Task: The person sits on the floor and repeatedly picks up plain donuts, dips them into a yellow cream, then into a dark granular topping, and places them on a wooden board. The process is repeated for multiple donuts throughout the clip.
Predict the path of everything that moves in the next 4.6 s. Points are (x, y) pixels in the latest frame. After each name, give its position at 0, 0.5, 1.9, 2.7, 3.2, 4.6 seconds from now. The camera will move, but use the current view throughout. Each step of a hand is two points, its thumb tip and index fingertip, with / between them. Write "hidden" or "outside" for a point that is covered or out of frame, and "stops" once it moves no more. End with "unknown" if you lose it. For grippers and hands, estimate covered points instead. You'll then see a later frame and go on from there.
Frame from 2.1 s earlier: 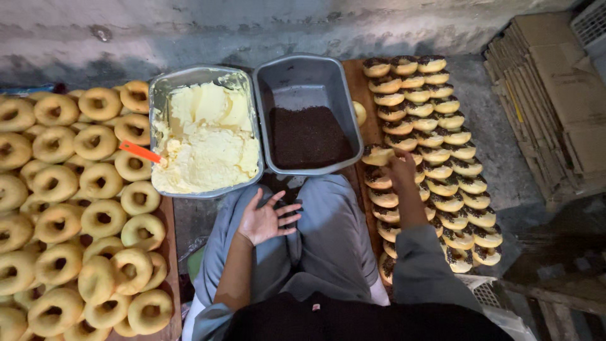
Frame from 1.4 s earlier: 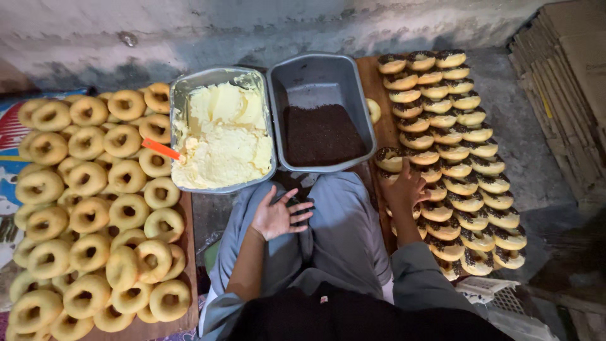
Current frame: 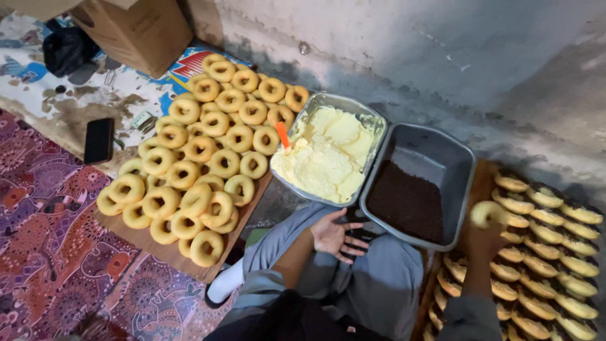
ring donut: (489, 215) (342, 246) (270, 207) (279, 218) (302, 216) (328, 241)
ring donut: (196, 200) (196, 200) (285, 190) (288, 216) (354, 203) (472, 252)
left hand: (346, 208)/(364, 226) (329, 232)/(346, 237) (248, 195)/(272, 190) (264, 204)/(287, 202) (284, 206)/(305, 203) (312, 226)/(333, 232)
right hand: (466, 221)/(485, 212) (344, 249)/(355, 240) (278, 206)/(277, 193) (289, 241)/(282, 226) (360, 219)/(361, 199) (487, 257)/(496, 255)

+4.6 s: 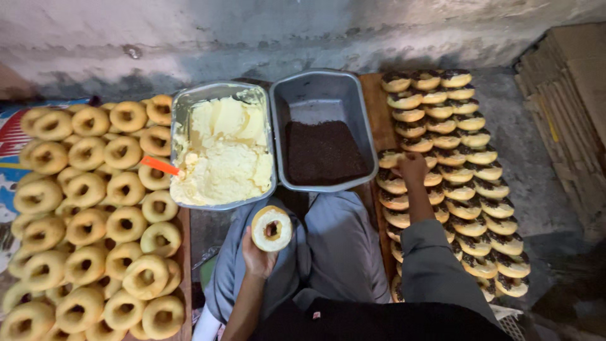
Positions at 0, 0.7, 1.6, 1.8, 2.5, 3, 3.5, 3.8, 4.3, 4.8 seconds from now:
ring donut: (271, 229) (310, 169) (376, 158) (411, 150) (382, 149) stops
ring donut: (147, 277) (147, 277) (147, 277) (147, 277) (147, 277) (147, 277) (150, 281) (166, 316) (271, 235) (219, 189)
ring donut: (163, 317) (163, 317) (163, 317) (163, 317) (163, 317) (163, 317) (163, 317) (146, 320) (231, 259) (208, 246)
left hand: (247, 227)/(268, 220) (268, 208)/(291, 213) (263, 202)/(289, 205) (262, 202)/(288, 205) (263, 203)/(288, 204) (174, 272)/(170, 272) (148, 286)/(130, 291) (167, 315)/(127, 324) (224, 270)/(212, 254) (179, 256)/(195, 244)
right hand: (402, 157)/(407, 152) (321, 164)/(315, 159) (398, 160)/(391, 152) (426, 158)/(429, 148) (399, 157)/(406, 155) (368, 213)/(371, 203) (307, 235)/(306, 216) (313, 238)/(313, 223) (277, 232)/(269, 218) (222, 210)/(214, 199)

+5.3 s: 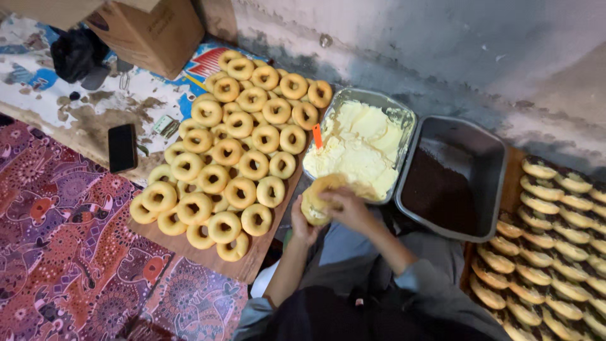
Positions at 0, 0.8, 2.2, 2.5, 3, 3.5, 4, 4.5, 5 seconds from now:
ring donut: (327, 191) (333, 212) (371, 227) (396, 209) (424, 192) (473, 209) (521, 209) (514, 212) (514, 212)
ring donut: (314, 209) (322, 214) (357, 217) (360, 221) (360, 242) (354, 238) (355, 237) (377, 248) (429, 189)
left hand: (299, 198)/(318, 194) (309, 203)/(332, 198) (354, 219)/(360, 208) (346, 207)/(363, 206) (344, 223)/(362, 223) (339, 221)/(356, 226) (343, 218)/(360, 228) (376, 223)/(391, 234) (386, 206)/(405, 222)
right hand: (331, 209)/(325, 195) (343, 230)/(337, 211) (374, 231)/(375, 216) (382, 233)/(387, 211) (427, 190)/(430, 181) (499, 215)/(491, 204) (541, 215)/(547, 214) (444, 234)/(433, 230) (438, 187)/(442, 179)

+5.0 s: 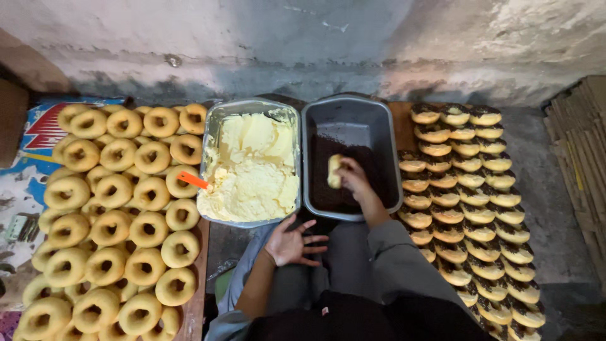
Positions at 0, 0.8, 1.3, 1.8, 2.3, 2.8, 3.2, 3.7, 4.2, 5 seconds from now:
ring donut: (335, 171) (429, 190) (345, 163) (394, 188) (413, 141) (406, 150) stops
ring donut: (176, 286) (176, 286) (176, 286) (176, 286) (176, 286) (176, 286) (174, 271) (177, 276) (169, 244) (243, 214)
ring donut: (180, 249) (180, 249) (180, 249) (180, 249) (180, 249) (180, 249) (180, 249) (180, 249) (183, 244) (226, 265)
left hand: (294, 214)/(316, 223) (272, 246)/(291, 240) (280, 257)/(263, 254) (281, 253)/(265, 250) (265, 267)/(257, 263) (171, 317)/(167, 322) (176, 259)/(147, 279) (177, 278)/(155, 278) (188, 244)/(158, 252) (202, 257)/(221, 248)
right hand: (340, 168)/(342, 159) (453, 195)/(445, 185) (348, 169)/(347, 159) (417, 180)/(407, 170) (426, 141)/(432, 134) (418, 184)/(421, 180) (335, 242)/(330, 237) (319, 260)/(317, 253) (299, 271)/(296, 262) (242, 241)/(234, 223)

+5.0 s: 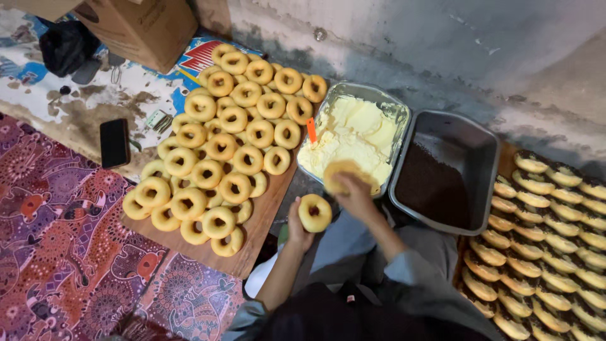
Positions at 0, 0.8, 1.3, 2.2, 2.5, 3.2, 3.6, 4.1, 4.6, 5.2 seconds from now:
ring donut: (343, 177) (319, 198) (359, 191) (368, 196) (393, 187) (423, 189) (498, 218) (527, 171) (516, 173) (516, 173)
ring donut: (314, 212) (313, 206) (327, 205) (337, 207) (364, 217) (363, 225) (362, 224) (363, 225) (380, 226) (453, 181)
left hand: (297, 198)/(312, 198) (298, 190)/(319, 187) (307, 195)/(329, 191) (320, 195)/(341, 195) (347, 200)/(365, 200) (344, 213)/(361, 215) (344, 210)/(359, 213) (342, 213)/(358, 217) (363, 208)/(385, 217) (383, 202)/(396, 213)
right hand: (334, 198)/(334, 180) (328, 210)/(324, 194) (348, 220)/(344, 198) (357, 222)/(356, 202) (373, 207)/(382, 189) (423, 192)/(424, 182) (522, 230)/(516, 220) (540, 173)/(553, 168) (525, 186)/(514, 190) (447, 184)/(448, 177)

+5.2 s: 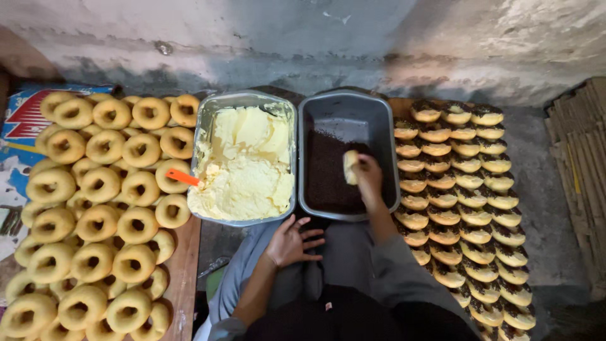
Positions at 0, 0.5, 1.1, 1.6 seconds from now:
ring donut: (351, 167) (354, 184) (422, 108) (414, 108)
right hand: (348, 170)/(347, 162) (370, 177)/(361, 169) (431, 114)/(438, 106) (427, 125)/(435, 119)

